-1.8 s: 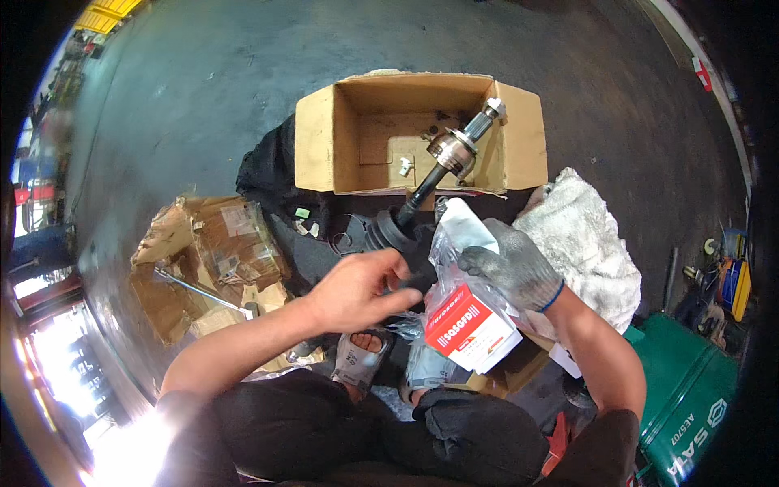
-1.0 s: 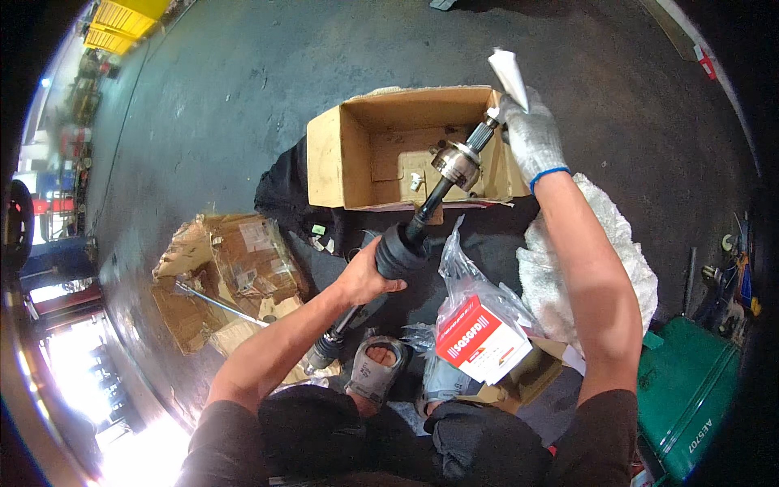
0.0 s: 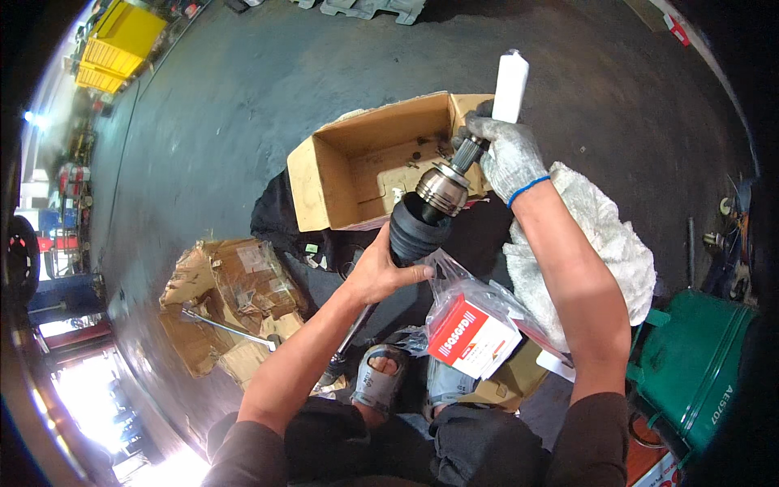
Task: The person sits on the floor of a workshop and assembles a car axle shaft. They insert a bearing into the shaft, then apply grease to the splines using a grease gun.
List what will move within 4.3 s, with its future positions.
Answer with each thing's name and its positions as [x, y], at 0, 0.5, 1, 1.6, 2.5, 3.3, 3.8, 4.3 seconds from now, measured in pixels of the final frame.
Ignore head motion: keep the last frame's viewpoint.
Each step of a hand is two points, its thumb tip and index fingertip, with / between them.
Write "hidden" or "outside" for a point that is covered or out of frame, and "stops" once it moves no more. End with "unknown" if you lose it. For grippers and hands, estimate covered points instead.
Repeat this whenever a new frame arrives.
axle shaft with black rubber boots: [411, 237] [415, 235] [415, 232] [454, 271] [514, 422] [499, 470] [485, 416] [460, 408]
white grease tube: [510, 89] [482, 74] [509, 66] [568, 133] [662, 400] [658, 420] [642, 362] [585, 372]
small red and white parts box: [492, 356] [492, 356] [492, 356] [492, 356] [492, 356] [433, 372] [442, 382] [442, 382]
left hand: [430, 271]/[410, 220] [424, 263]/[409, 230] [426, 262]/[411, 226] [452, 303]/[444, 265] [474, 423]/[494, 389] [432, 375]/[474, 375] [459, 411]/[477, 360] [455, 430]/[472, 369]
right hand: [468, 118]/[471, 112] [448, 114]/[452, 106] [455, 110]/[463, 102] [514, 163]/[519, 155] [612, 395]/[630, 381] [606, 420]/[630, 406] [582, 371]/[598, 354] [544, 367]/[558, 357]

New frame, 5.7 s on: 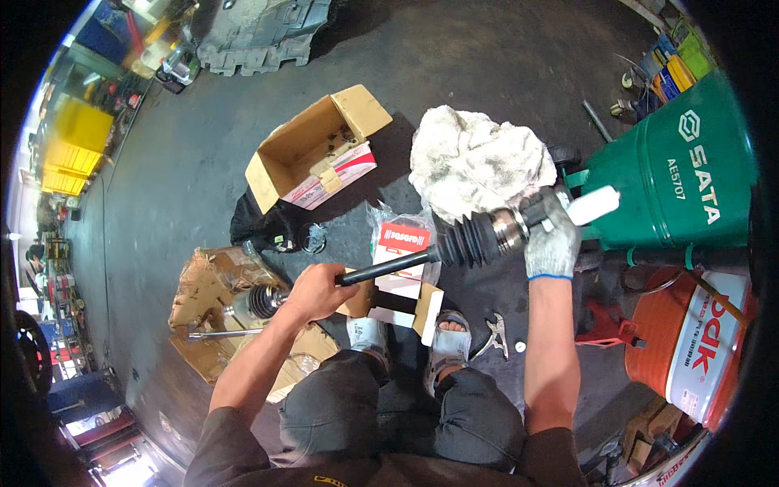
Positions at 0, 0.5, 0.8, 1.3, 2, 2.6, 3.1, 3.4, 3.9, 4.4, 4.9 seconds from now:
axle shaft with black rubber boots: [404, 262] [422, 258] [432, 260] [437, 259] [439, 259] [443, 256] [415, 257] [425, 258] [441, 258] stops
white grease tube: [589, 207] [575, 273] [570, 277] [561, 276] [551, 276] [496, 309] [493, 298] [488, 300] [480, 307] [480, 300] [501, 309]
left hand: [357, 289]/[342, 288] [370, 260]/[364, 241] [363, 260]/[370, 222] [476, 291]/[485, 241] [457, 289]/[471, 240] [457, 286]/[471, 230] [465, 287]/[478, 240] [465, 288]/[479, 239] [459, 287]/[482, 240] [459, 291]/[477, 243] [460, 284]/[475, 235]
right hand: [548, 196]/[551, 187] [546, 261]/[548, 254] [535, 265]/[545, 262] [530, 257]/[539, 258] [531, 268]/[528, 265] [496, 326]/[504, 324] [489, 307]/[488, 307] [484, 303]/[477, 309] [477, 303]/[466, 298] [472, 312]/[465, 306] [507, 312]/[500, 312]

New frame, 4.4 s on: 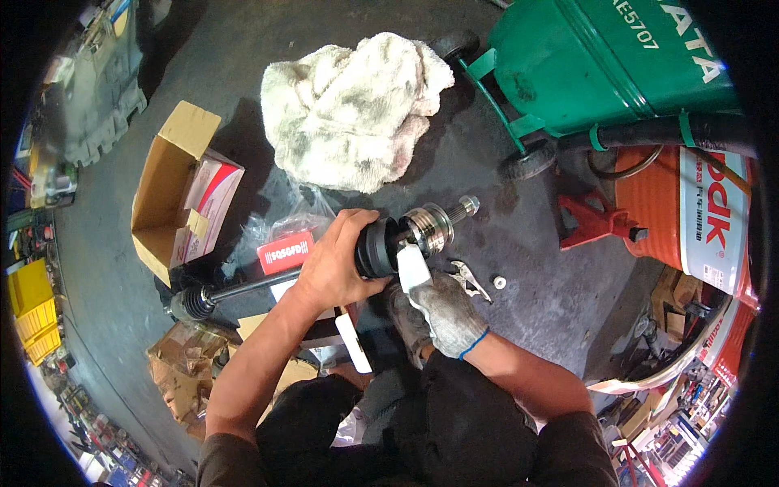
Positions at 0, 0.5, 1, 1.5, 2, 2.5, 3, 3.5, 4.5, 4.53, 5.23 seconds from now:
axle shaft with black rubber boots: [338, 259] [335, 254] [344, 242] stops
white grease tube: [415, 275] [446, 277] [492, 255] [532, 267] [477, 231] [479, 221] [473, 234] [465, 230] [470, 247] [472, 244] [456, 250]
left hand: [382, 279]/[374, 214] [380, 270]/[366, 205] [373, 261]/[353, 195] [373, 258]/[350, 192] [379, 263]/[357, 196] stops
right hand: [411, 296]/[399, 290] [455, 279]/[447, 279] [496, 256]/[479, 264] [498, 275]/[484, 275] [466, 275]/[457, 241] [464, 266]/[453, 240] [459, 261]/[461, 255] [448, 260]/[440, 240] [463, 250]/[454, 249] [463, 251]/[453, 248] [448, 265]/[434, 240]

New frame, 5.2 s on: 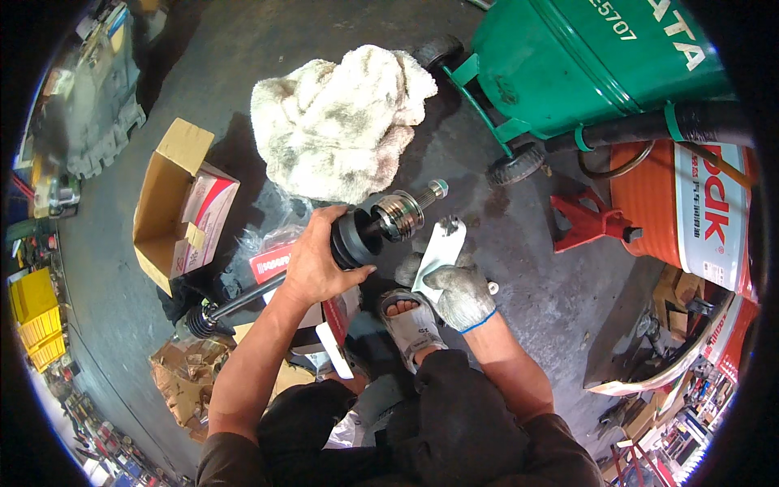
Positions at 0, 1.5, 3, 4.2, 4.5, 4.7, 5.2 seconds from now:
white grease tube: [439, 257] [389, 257] [385, 262] stops
right hand: [432, 272]/[418, 248] [388, 258]/[391, 260] [376, 271]/[365, 258] [383, 267]/[390, 268] [381, 262]/[382, 263] [381, 263]/[380, 264] [381, 265]/[373, 259]

